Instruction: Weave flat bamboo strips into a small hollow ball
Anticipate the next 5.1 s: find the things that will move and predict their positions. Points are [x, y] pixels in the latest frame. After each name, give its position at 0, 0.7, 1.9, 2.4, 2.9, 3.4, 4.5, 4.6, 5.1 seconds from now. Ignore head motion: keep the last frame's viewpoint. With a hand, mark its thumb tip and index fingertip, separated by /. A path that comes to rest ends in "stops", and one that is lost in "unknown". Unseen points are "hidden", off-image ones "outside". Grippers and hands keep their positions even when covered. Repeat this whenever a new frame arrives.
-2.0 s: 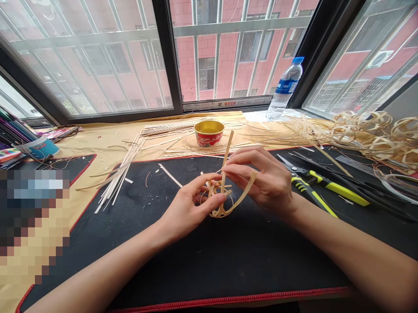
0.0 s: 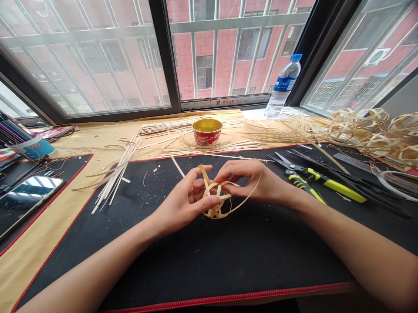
left hand: [223, 198]/[214, 171] [225, 200]/[217, 172] [222, 199]/[214, 171] [224, 201]/[215, 172] [223, 198]/[215, 166] [225, 199]/[216, 167] [222, 203]/[223, 171] [220, 199]/[222, 170] [213, 193]/[200, 202]
right hand: [223, 188]/[217, 187] [223, 193]/[221, 190] [220, 192]/[216, 192] [223, 192]/[220, 184] [221, 190]/[217, 192] [222, 189]/[219, 192] [224, 197]/[217, 200] [224, 198]/[218, 199] [224, 197]/[217, 196]

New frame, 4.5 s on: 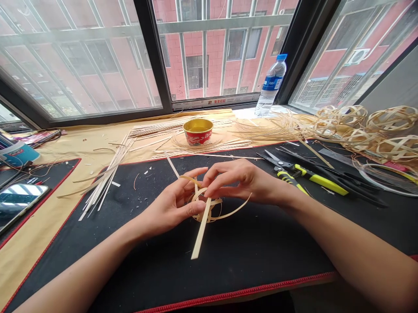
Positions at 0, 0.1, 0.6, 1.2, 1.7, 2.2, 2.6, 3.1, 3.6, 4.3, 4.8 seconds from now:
partly woven bamboo strip ball: [206, 203] [206, 203] [206, 203] [206, 204] [205, 201] [203, 199] [204, 200] [206, 198] [206, 198] [207, 196] [205, 191]
left hand: [209, 204]/[212, 171] [207, 200]/[210, 171] [200, 194]/[189, 204] [201, 210]/[195, 213] [198, 203]/[192, 211] [196, 198]/[189, 206] [198, 200]/[190, 208] [202, 199]/[190, 211] [203, 200]/[195, 208] [200, 197]/[196, 204] [197, 200]/[200, 201]
right hand: [212, 198]/[206, 201] [213, 198]/[207, 200] [213, 197]/[206, 197] [214, 200]/[211, 193] [218, 191]/[214, 188] [216, 196]/[212, 188] [217, 199]/[212, 189] [215, 194]/[214, 187] [215, 193]/[212, 186] [215, 191]/[215, 188] [217, 186]/[215, 185]

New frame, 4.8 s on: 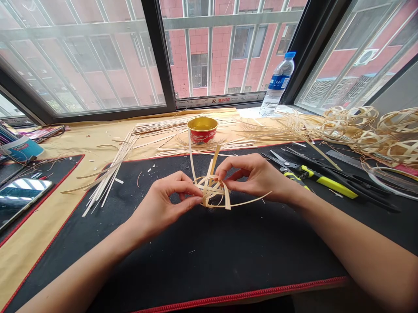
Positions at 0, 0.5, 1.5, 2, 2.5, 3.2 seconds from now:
partly woven bamboo strip ball: [210, 190] [209, 191] [207, 188] [200, 186] [191, 182] [195, 188]
left hand: [203, 198]/[205, 199] [200, 198]/[204, 200] [196, 187]/[201, 184] [209, 198]/[204, 186] [202, 187]/[202, 187] [205, 195]/[204, 196]
right hand: [222, 185]/[221, 184] [223, 186]/[221, 184] [218, 185]/[219, 186] [212, 183]/[214, 183] [213, 186]/[214, 187] [228, 158]/[224, 153]

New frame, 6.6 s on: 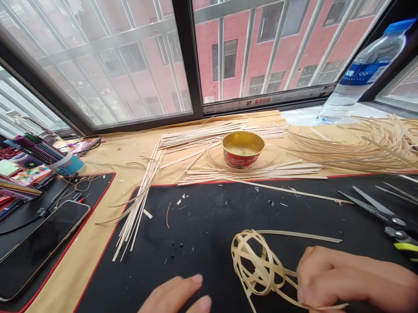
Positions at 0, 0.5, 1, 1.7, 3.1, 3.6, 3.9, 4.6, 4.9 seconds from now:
partly woven bamboo strip ball: hidden hidden [262, 267] [275, 282] [261, 268] [266, 274] [266, 276] [265, 269] [262, 267]

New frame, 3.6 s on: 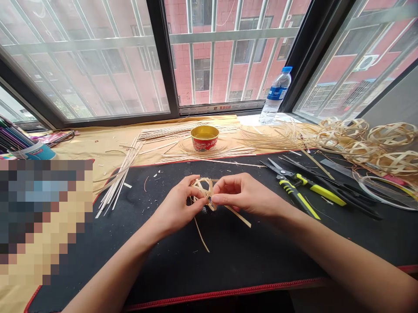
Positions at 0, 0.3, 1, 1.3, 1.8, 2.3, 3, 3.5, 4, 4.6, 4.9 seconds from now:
right hand: [210, 202]/[215, 200] [209, 203]/[214, 207] [213, 215]/[215, 217] [214, 213]/[214, 217] [213, 209]/[214, 215] [210, 203]/[211, 205] [213, 211]/[212, 207] [212, 206]/[210, 201] [201, 191]/[196, 191] [206, 189]/[204, 193] [204, 185]/[202, 188]

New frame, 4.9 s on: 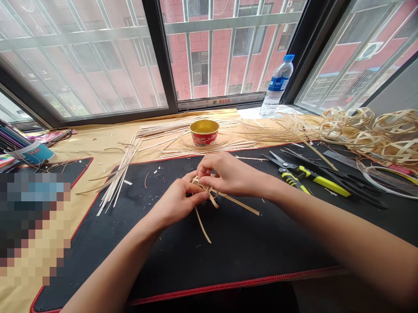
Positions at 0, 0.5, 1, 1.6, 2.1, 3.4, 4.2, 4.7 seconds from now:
partly woven bamboo strip ball: [204, 188] [203, 188] [202, 186] [225, 152] [209, 176] [206, 181] [206, 178] [210, 174]
left hand: [216, 193]/[215, 206] [212, 192]/[210, 206] [214, 191]/[213, 202] [214, 182]/[209, 171] [213, 182]/[210, 179] [213, 181]/[213, 192] [211, 183]/[211, 184] [213, 187]/[216, 186]
right hand: [205, 179]/[202, 183] [199, 176]/[197, 179] [200, 173]/[197, 178] [236, 128]/[233, 135] [214, 156]/[216, 163] [213, 162]/[214, 168] [215, 159]/[216, 166] [219, 157]/[218, 158]

